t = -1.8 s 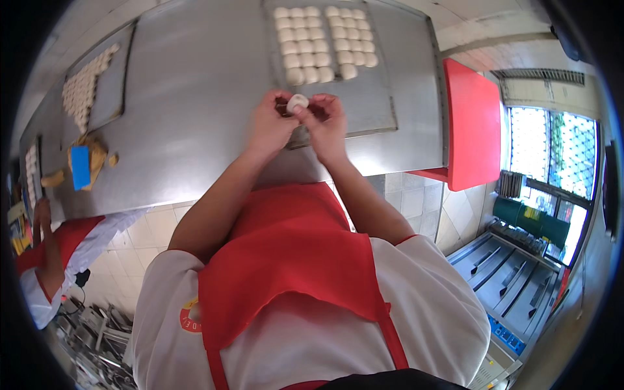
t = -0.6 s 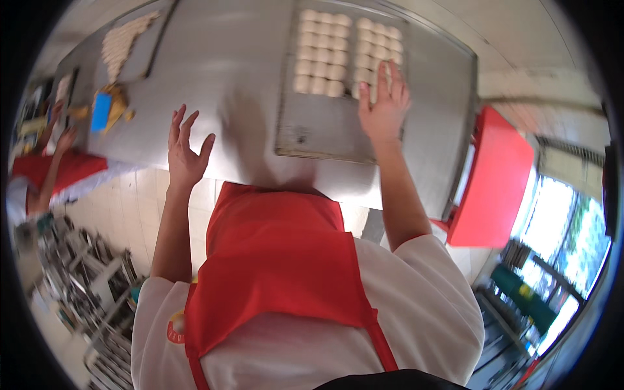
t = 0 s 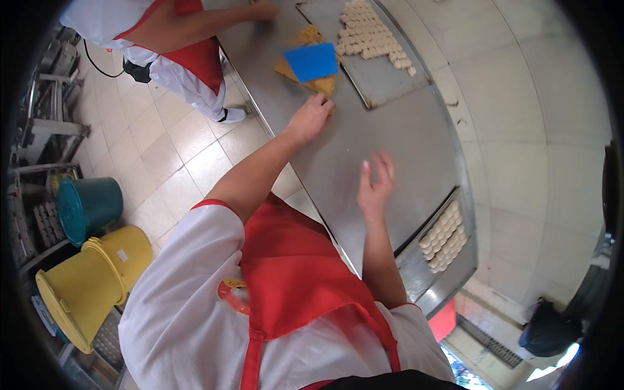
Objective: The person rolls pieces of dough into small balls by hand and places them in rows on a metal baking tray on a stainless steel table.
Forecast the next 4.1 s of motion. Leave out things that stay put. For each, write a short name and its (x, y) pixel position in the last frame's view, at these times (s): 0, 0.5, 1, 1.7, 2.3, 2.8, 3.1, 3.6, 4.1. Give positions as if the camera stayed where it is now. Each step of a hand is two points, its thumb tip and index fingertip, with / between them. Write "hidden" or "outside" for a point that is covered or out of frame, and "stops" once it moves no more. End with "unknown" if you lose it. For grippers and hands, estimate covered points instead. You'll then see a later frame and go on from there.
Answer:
blue plastic dough scraper: (312, 61) (321, 50) (297, 57) (316, 78) (305, 40) stops
yellow dough log: hidden hidden hidden (306, 91) (304, 123) (333, 161) (328, 184) (336, 169) (369, 161)
left hand: (328, 119)/(330, 106) (280, 71)/(278, 70) (295, 71)/(282, 70) (296, 90)/(277, 68) (294, 132)/(300, 89) (331, 167)/(339, 149) (314, 184)/(330, 159) (331, 171)/(352, 151) (389, 138)/(405, 120)
right hand: (365, 164)/(372, 152) (325, 46)/(337, 46) (291, 45)/(302, 44) (316, 74)/(324, 75) (317, 107)/(338, 79) (325, 164)/(339, 155) (305, 186)/(325, 174) (328, 177)/(351, 164) (393, 149)/(410, 149)

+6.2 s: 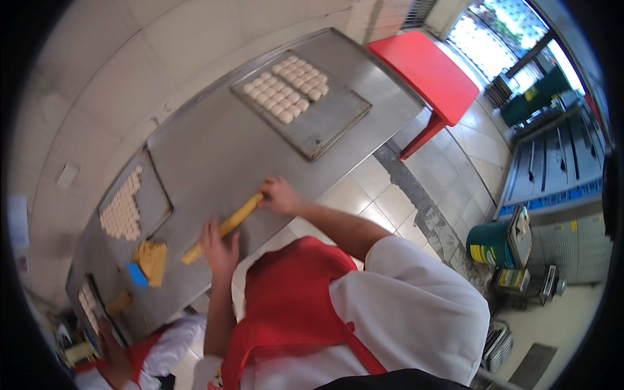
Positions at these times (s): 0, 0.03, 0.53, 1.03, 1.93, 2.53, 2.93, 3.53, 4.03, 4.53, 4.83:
yellow dough log: (225, 227) (226, 226) (217, 235) stops
small yellow dough piece: hidden hidden (250, 192) (175, 217) (223, 229) (268, 187) (264, 197) (265, 190) hidden hidden hidden
white dough ball: hidden hidden hidden hidden (272, 189) (274, 191) (266, 191) (266, 188) (265, 183) stops
left hand: (232, 237)/(214, 222) (239, 227)/(222, 210) (252, 205)/(242, 196) (179, 217)/(177, 209) (209, 216)/(226, 224) (265, 189)/(256, 178) (271, 201)/(255, 180) (267, 189)/(260, 178) (267, 187)/(267, 179) (277, 203)/(267, 180) (237, 195)/(231, 184)
right hand: (260, 208)/(257, 196) (261, 205)/(259, 194) (245, 200)/(247, 191) (164, 193)/(164, 185) (265, 174)/(273, 163) (275, 190)/(271, 183) (269, 197)/(268, 191) (274, 187)/(266, 181) (271, 184)/(268, 179) (276, 194)/(266, 184) (245, 178)/(237, 171)

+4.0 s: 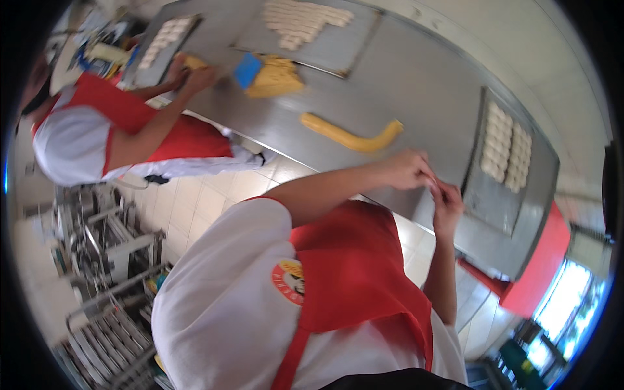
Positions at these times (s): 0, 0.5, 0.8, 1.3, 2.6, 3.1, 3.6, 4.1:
white dough ball: (432, 180) (428, 169) (428, 172) (428, 176) (514, 189) (521, 191) stops
small yellow dough piece: hidden hidden hidden hidden hidden hidden (409, 143) (333, 82)
left hand: (429, 185)/(435, 181) (411, 194)/(432, 178) (408, 154)/(416, 143) (422, 176)/(427, 164) (499, 214)/(513, 193) (384, 135)/(375, 113) (401, 152)/(400, 138) (339, 88)/(341, 78)
right hand: (432, 186)/(435, 180) (419, 189)/(425, 175) (426, 154)/(430, 143) (420, 185)/(429, 174) (515, 190)/(515, 189) (514, 192)/(520, 183) (399, 143)/(403, 139) (346, 61)/(350, 59)

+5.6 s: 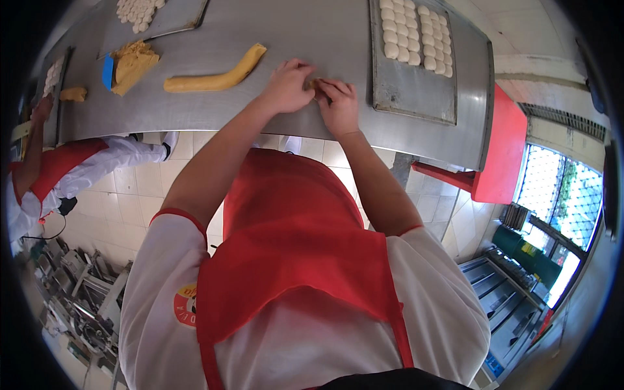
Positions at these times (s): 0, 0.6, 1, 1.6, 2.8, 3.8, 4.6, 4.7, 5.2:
yellow dough log: (220, 81) (220, 81) (220, 81) (220, 81) (220, 81) (220, 81) (210, 87) (208, 85) (214, 84)
small yellow dough piece: (314, 84) (296, 94) hidden hidden hidden hidden hidden hidden hidden
white dough ball: (317, 92) (299, 98) (303, 95) (302, 86) (313, 89) (388, 67) stops
small yellow dough piece: hidden hidden hidden hidden hidden hidden (273, 65) (276, 64) (198, 36)
left hand: (310, 84)/(312, 67) (297, 103)/(298, 87) (304, 93)/(307, 88) (294, 90)/(303, 78) (308, 92)/(311, 76) (371, 71)/(369, 50) (262, 76)/(261, 63) (263, 76)/(264, 62) (199, 38)/(202, 32)
right hand: (315, 92)/(318, 85) (302, 99)/(302, 94) (315, 103)/(316, 85) (307, 92)/(310, 84) (314, 97)/(323, 80) (387, 69)/(399, 65) (261, 70)/(269, 63) (263, 67)/(270, 62) (195, 16)/(199, 10)

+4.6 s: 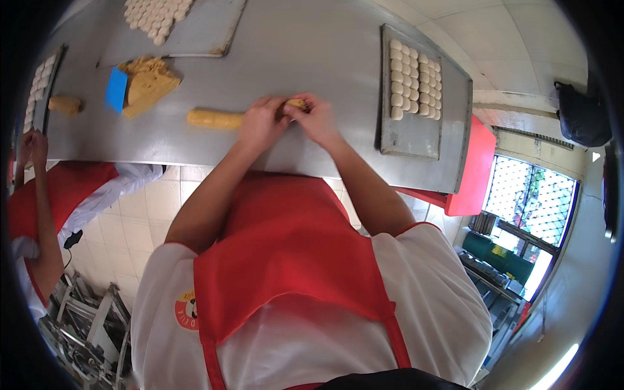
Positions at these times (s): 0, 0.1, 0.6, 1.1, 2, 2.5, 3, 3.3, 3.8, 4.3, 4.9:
small yellow dough piece: (296, 104) (300, 105) (227, 64) (222, 113) (327, 126) (316, 142) (335, 137) (339, 143) hidden hidden hidden
white dough ball: hidden hidden hidden (281, 55) (324, 135) (323, 146) (335, 139) (336, 142) (324, 129) (319, 123) (312, 136)
left hand: (287, 115)/(287, 101) (288, 115)/(290, 101) (230, 67)/(230, 60) (220, 87)/(228, 95) (318, 127)/(318, 108) (319, 154)/(318, 126) (327, 142)/(326, 129) (334, 141)/(333, 127) (312, 132)/(322, 119) (311, 155)/(323, 130) (308, 122)/(304, 108)
right hand: (286, 108)/(291, 100) (289, 106)/(294, 101) (225, 40)/(227, 32) (278, 59)/(285, 57) (323, 134)/(331, 124) (325, 145)/(321, 138) (336, 145)/(333, 132) (340, 148)/(341, 131) (326, 134)/(329, 123) (324, 147)/(320, 130) (315, 130)/(319, 126)

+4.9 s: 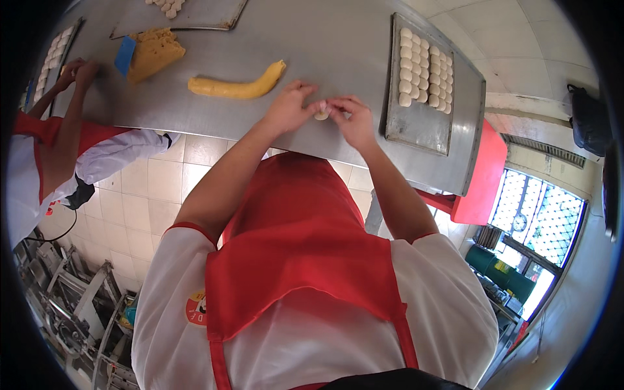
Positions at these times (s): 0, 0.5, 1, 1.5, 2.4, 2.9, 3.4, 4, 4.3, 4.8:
yellow dough log: (240, 90) (240, 90) (240, 90) (240, 90) (240, 90) (240, 90) (240, 90) (242, 86) (246, 86) (238, 74)
white dough ball: (322, 113) (380, 106) (408, 105) (411, 105) (418, 106) (418, 106) (418, 106) (418, 106) (418, 106) hidden
small yellow dough piece: hidden hidden hidden hidden hidden hidden hidden hidden (308, 85) (317, 54)
left hand: (319, 100)/(316, 87) (378, 117)/(373, 103) (400, 108)/(406, 102) (392, 98)/(398, 82) (411, 85)/(411, 67) (419, 81)/(421, 66) (318, 118)/(311, 100) (282, 79)/(274, 65) (293, 94)/(296, 78) (289, 59)/(285, 43)
right hand: (325, 107)/(329, 105) (386, 114)/(393, 105) (408, 103)/(412, 104) (389, 103)/(404, 77) (396, 47)/(407, 33) (427, 59)/(430, 51) (426, 96)/(435, 78) (383, 101)/(390, 82) (290, 82)/(298, 76) (321, 49)/(322, 49)

